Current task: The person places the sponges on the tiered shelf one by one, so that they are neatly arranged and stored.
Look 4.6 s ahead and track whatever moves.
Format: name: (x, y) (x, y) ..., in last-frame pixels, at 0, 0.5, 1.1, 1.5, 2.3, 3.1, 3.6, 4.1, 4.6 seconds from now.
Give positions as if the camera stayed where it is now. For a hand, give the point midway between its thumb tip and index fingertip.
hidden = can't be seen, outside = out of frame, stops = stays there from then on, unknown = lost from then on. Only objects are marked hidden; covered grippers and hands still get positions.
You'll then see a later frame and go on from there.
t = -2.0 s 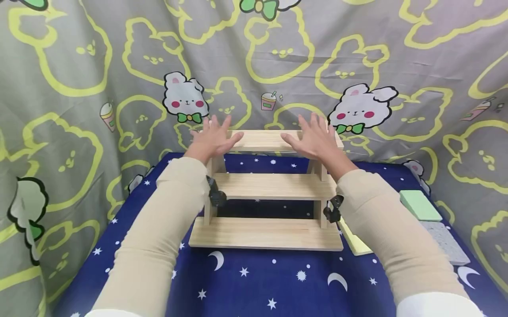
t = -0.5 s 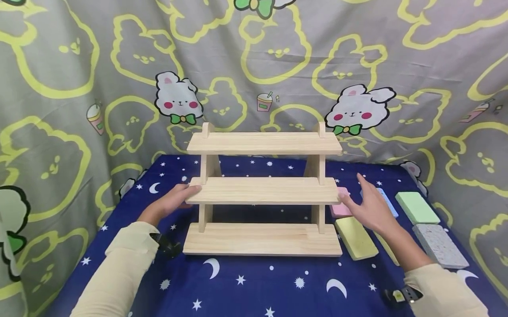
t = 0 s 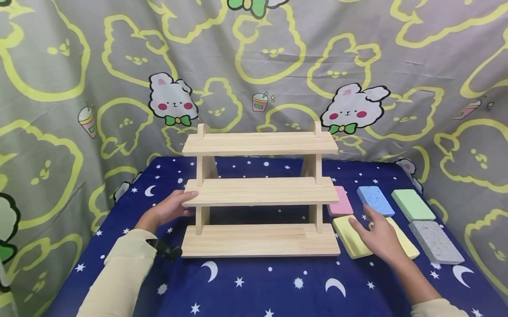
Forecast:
yellow sponge: (351, 237) (351, 237) (350, 233) (351, 232) (373, 209) (368, 187) (340, 180) (307, 166) (274, 153)
right hand: (361, 213) (361, 232) (357, 239) (361, 238) (384, 214) (377, 191) (349, 183) (314, 166) (280, 153)

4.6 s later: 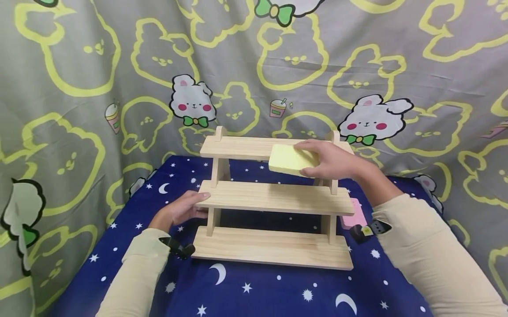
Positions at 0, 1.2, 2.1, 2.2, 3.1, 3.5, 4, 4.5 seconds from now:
yellow sponge: (293, 159) (251, 143) (243, 142) stops
right hand: (298, 159) (255, 140) (248, 137) (251, 136) (313, 139) (335, 142) (364, 156) (369, 194)

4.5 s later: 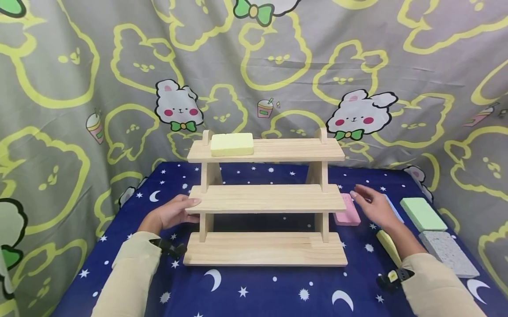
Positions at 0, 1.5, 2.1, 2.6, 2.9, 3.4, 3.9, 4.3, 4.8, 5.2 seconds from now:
pink sponge: (348, 210) (346, 209) (350, 207) (356, 198) (361, 188) (366, 167) (359, 149) (335, 147) (309, 149) (295, 149)
right hand: (358, 189) (346, 213) (353, 213) (363, 203) (368, 193) (374, 173) (368, 153) (346, 151) (318, 151) (305, 151)

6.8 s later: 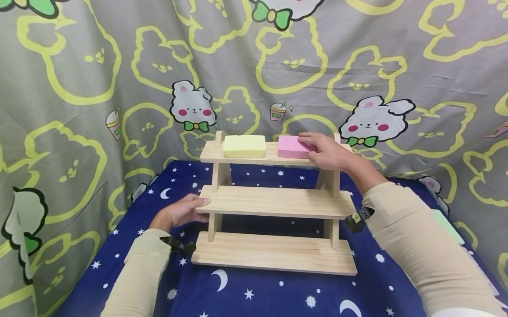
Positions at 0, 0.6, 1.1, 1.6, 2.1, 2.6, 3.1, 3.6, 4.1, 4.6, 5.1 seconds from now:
yellow sponge: (414, 267) (414, 267) (414, 267) (414, 267) (414, 267) (414, 267) (414, 267) (415, 263) (421, 266) (419, 255) (402, 237)
right hand: (304, 145) (313, 145) (336, 146) (369, 156) (396, 180) (421, 207) (427, 242) (428, 263) (425, 267) (423, 257) (413, 240)

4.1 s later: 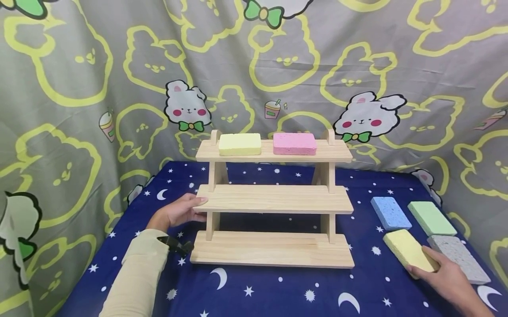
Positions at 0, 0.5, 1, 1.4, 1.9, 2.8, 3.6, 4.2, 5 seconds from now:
yellow sponge: (410, 253) (408, 243) (397, 227) (382, 219) (379, 213) (330, 201) (301, 195) (280, 193) (253, 193)
right hand: (420, 259) (417, 249) (407, 232) (393, 223) (390, 217) (339, 203) (308, 198) (286, 195) (258, 192)

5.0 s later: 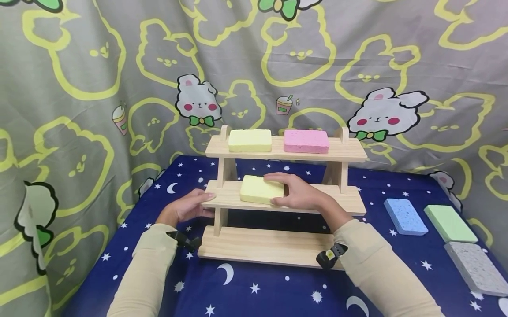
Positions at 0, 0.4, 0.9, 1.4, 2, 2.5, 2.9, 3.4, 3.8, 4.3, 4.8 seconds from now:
yellow sponge: (262, 191) (249, 191) (244, 191) stops
right hand: (268, 190) (255, 191) (249, 192) (252, 191) (274, 191) (297, 194) (317, 195) (338, 197) (356, 195) (381, 196) (402, 204)

